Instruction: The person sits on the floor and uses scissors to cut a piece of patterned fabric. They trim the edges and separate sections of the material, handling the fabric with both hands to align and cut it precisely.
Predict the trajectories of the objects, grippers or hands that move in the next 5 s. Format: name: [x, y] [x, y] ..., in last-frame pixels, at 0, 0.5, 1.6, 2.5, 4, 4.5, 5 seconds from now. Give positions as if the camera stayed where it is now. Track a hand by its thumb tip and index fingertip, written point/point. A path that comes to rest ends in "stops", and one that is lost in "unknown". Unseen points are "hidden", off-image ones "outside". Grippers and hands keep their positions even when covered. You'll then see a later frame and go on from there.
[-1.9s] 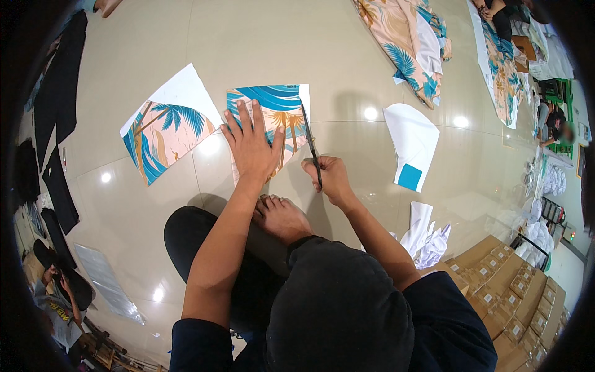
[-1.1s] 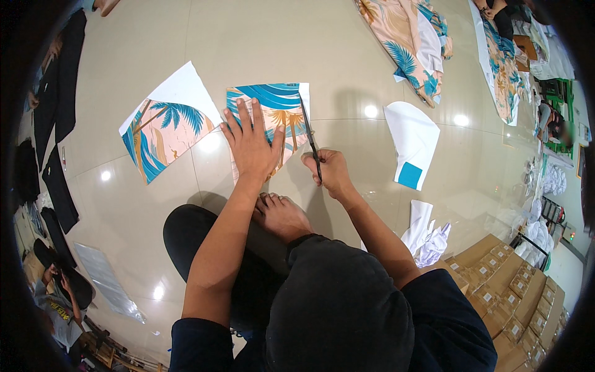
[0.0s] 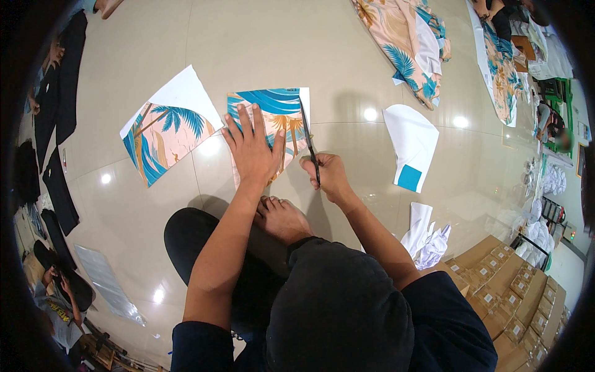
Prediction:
black tailor scissors: [311, 150] [309, 149] [303, 146] [322, 132] [375, 242] stops
tropical fabric piece with blue waves and orange palms: [270, 128] [270, 129] hidden [270, 132] [308, 11] [341, 90] hidden
narrow white fabric strip: [306, 103] [306, 105] hidden [315, 112] hidden hidden hidden
right hand: [302, 162]/[308, 173] [299, 162]/[304, 172] [291, 155]/[295, 165] [309, 147]/[316, 155] [371, 255]/[378, 252] stops

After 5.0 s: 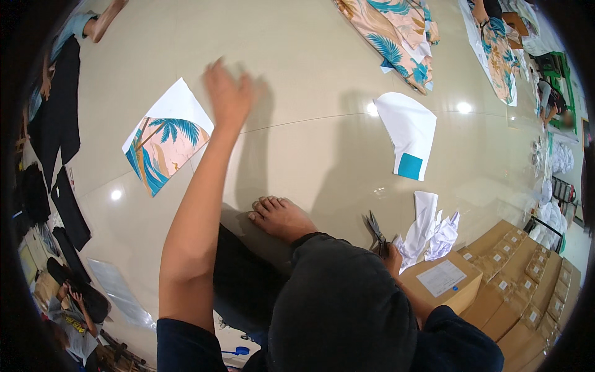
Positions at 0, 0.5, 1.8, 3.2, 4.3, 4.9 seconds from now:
black tailor scissors: [378, 236] [391, 213] [334, 191] [332, 206] stops
tropical fabric piece with teal palm and white margin: [167, 138] [197, 124] [257, 103] [245, 124] [239, 121] [240, 121]
left hand: [251, 72]/[223, 56] [263, 116]/[235, 99] [224, 124]/[200, 118] [196, 120]/[194, 125] stops
right hand: [379, 251]/[385, 247] [381, 224]/[391, 222] [332, 215]/[348, 208] [212, 101]/[206, 96] [220, 98]/[215, 97] [240, 96]/[236, 93]

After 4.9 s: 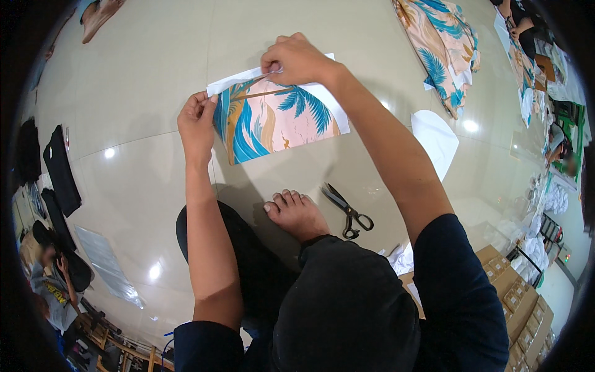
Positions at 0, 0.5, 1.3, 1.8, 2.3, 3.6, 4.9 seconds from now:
left hand: [214, 97]/[215, 95] [214, 93]/[213, 93] [215, 92]/[212, 95] [215, 92]/[212, 95] [215, 93]/[212, 96] [282, 104]/[258, 78] [263, 104]/[224, 93]
right hand: [273, 77]/[269, 73] [290, 66]/[290, 60] [305, 62]/[305, 52] [305, 60]/[305, 50] [305, 60]/[306, 50] [291, 88]/[299, 58] [350, 152]/[356, 143]

